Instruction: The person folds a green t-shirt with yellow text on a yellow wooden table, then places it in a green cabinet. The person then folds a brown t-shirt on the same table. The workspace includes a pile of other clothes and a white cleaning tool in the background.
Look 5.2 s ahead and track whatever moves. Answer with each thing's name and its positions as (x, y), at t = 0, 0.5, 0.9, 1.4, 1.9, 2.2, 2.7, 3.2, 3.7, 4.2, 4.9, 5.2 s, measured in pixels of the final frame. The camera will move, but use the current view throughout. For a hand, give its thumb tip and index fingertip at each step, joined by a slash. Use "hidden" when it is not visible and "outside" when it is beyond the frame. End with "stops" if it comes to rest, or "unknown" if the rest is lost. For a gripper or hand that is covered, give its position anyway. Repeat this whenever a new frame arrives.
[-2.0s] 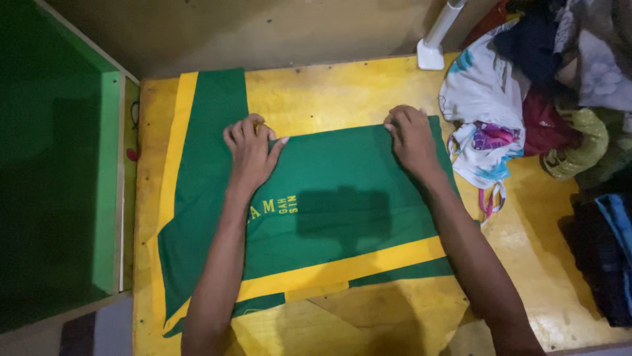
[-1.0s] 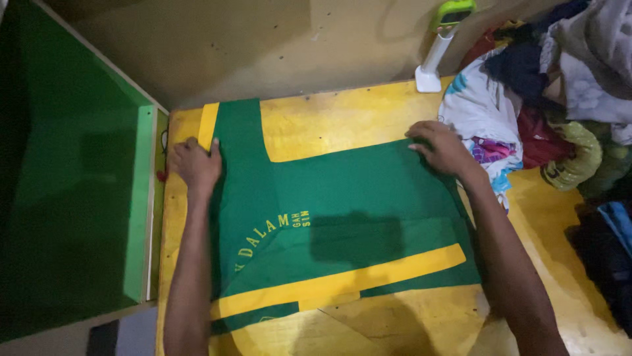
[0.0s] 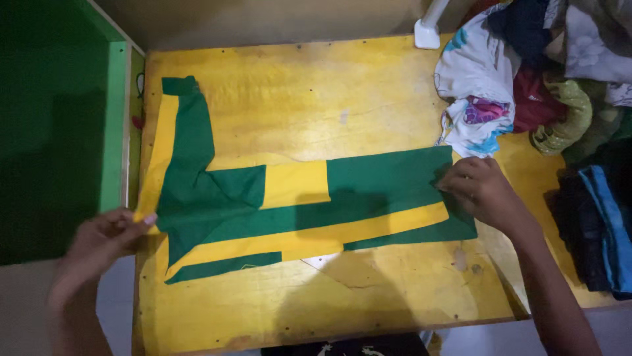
green t-shirt with yellow stripes and text: (301, 208) (301, 208) (297, 208) (311, 201) (301, 218) (313, 214) (315, 212) (328, 169) (322, 149) (316, 149) (309, 156) (308, 156)
left hand: (155, 217)/(145, 227) (243, 201)/(210, 176) (225, 193)/(197, 173) (186, 165)/(165, 168) (208, 205)/(194, 204) (267, 245)/(252, 238) (252, 212)/(219, 189) (292, 104)/(286, 64) (311, 93)/(297, 61) (308, 74)/(300, 51) (273, 160)/(259, 154) (272, 154)/(267, 157)
right hand: (451, 195)/(442, 187) (394, 193)/(387, 157) (359, 160)/(358, 141) (180, 93)/(189, 56) (274, 112)/(256, 98) (374, 190)/(355, 180) (360, 206)/(343, 179) (345, 218)/(357, 179) (308, 198)/(305, 159) (301, 180)/(303, 147) (335, 184)/(335, 160) (316, 239)/(304, 202)

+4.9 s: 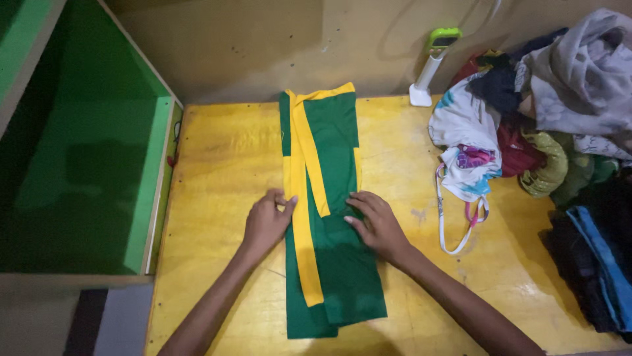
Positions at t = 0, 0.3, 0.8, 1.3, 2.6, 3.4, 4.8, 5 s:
left hand: (294, 201)/(282, 195) (293, 196)/(288, 199) (298, 166)/(283, 168) (287, 144)/(279, 156) (298, 94)/(294, 100) (292, 93)/(298, 100) (300, 94)/(294, 100) (297, 92)/(292, 96)
right hand: (348, 223)/(349, 201) (330, 273)/(321, 238) (325, 223)/(319, 207) (332, 183)/(337, 176) (346, 92)/(362, 83) (297, 106)/(299, 102) (303, 121)/(311, 101) (304, 122)/(311, 100)

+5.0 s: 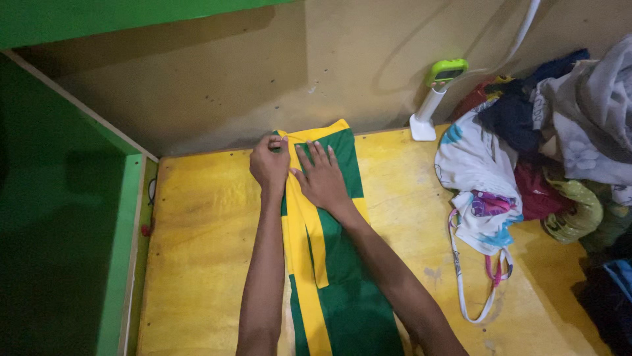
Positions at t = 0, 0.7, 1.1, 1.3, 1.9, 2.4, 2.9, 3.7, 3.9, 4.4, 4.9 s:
green t-shirt with yellow stripes and text: (331, 242) (331, 245) (329, 245) (331, 244) (330, 248) (332, 256) (330, 256) (334, 266) (333, 262) (330, 267) (335, 275)
left hand: (284, 138)/(279, 142) (296, 142)/(298, 132) (306, 146)/(306, 139) (306, 147)/(307, 138) (283, 189)/(275, 184) (289, 227)/(275, 233) (285, 223)/(270, 224) (294, 287)/(285, 294) (285, 287)/(276, 288) (305, 299)/(286, 267) (311, 246)/(301, 222)
right hand: (294, 171)/(300, 146) (300, 176)/(304, 150) (304, 179)/(306, 151) (308, 175)/(310, 151) (367, 166)/(371, 161) (361, 200)/(369, 205) (357, 195)/(365, 202) (377, 273)/(385, 277) (381, 273)/(393, 277) (350, 290)/(367, 251) (323, 279)/(333, 242)

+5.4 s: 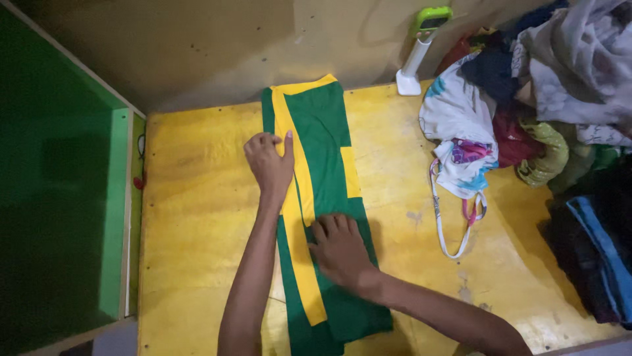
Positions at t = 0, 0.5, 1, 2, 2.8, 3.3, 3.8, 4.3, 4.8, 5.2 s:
left hand: (291, 138)/(279, 141) (284, 137)/(279, 144) (318, 145)/(312, 130) (338, 116)/(331, 111) (340, 116)/(334, 93) (304, 111)/(289, 94) (292, 91)/(282, 84) (275, 215)/(258, 200) (270, 233)/(265, 237) (311, 230)/(296, 197)
right hand: (314, 249)/(316, 230) (313, 252)/(307, 238) (314, 236)/(320, 203) (338, 192)/(347, 202) (307, 228)/(303, 198) (308, 224)/(304, 195) (308, 216)/(303, 189) (353, 194)/(361, 186) (362, 225)/(371, 226) (332, 266)/(349, 224)

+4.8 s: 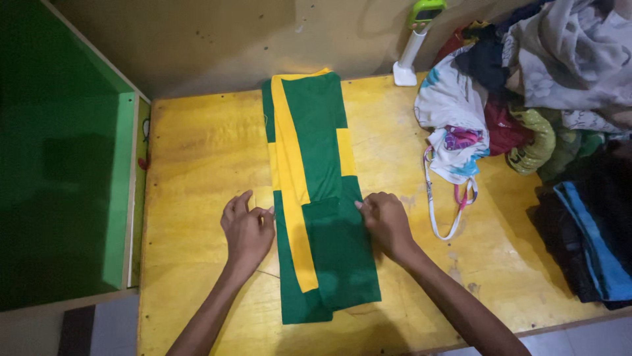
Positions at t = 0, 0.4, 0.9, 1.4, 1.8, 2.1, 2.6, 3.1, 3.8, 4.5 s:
green t-shirt with yellow stripes and text: (316, 186) (318, 188) (322, 191) (320, 191) (313, 146) (314, 161) (315, 159) (309, 158) (313, 160) (310, 155)
left hand: (271, 211)/(266, 215) (310, 209)/(297, 177) (282, 261)/(288, 234) (287, 268)/(298, 262) (291, 180)/(289, 182) (292, 209)/(287, 212) (288, 162)/(281, 175) (280, 152)/(271, 158) (334, 167)/(333, 149) (295, 161)/(287, 147)
right hand: (358, 205)/(366, 206) (328, 241)/(345, 203) (382, 247)/(361, 220) (375, 263)/(358, 254) (348, 165)/(350, 169) (353, 188)/(356, 198) (347, 161)/(354, 156) (340, 149)/(344, 146) (338, 219)/(342, 190) (343, 196)/(346, 187)

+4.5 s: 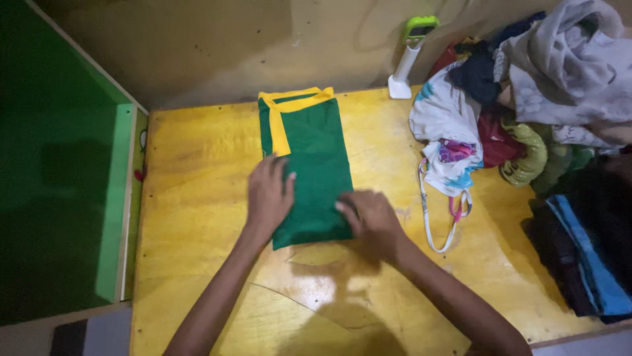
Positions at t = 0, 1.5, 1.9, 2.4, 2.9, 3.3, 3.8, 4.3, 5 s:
green t-shirt with yellow stripes and text: (307, 166) (310, 167) (322, 194) (326, 225) (327, 220) (324, 218) (325, 212) (331, 218) (321, 217)
left hand: (293, 172)/(285, 158) (322, 190)/(300, 157) (330, 221)/(312, 186) (286, 164)/(279, 165) (275, 143)/(270, 135) (281, 149)/(268, 133) (282, 139)/(272, 125) (343, 134)/(339, 129) (276, 244)/(279, 229)
right hand: (340, 207)/(343, 198) (314, 175)/(319, 151) (325, 205)/(332, 179) (347, 173)/(349, 166) (350, 143)/(355, 129) (348, 138)/(356, 129) (349, 137)/(359, 130) (353, 138)/(363, 126) (370, 235)/(359, 205)

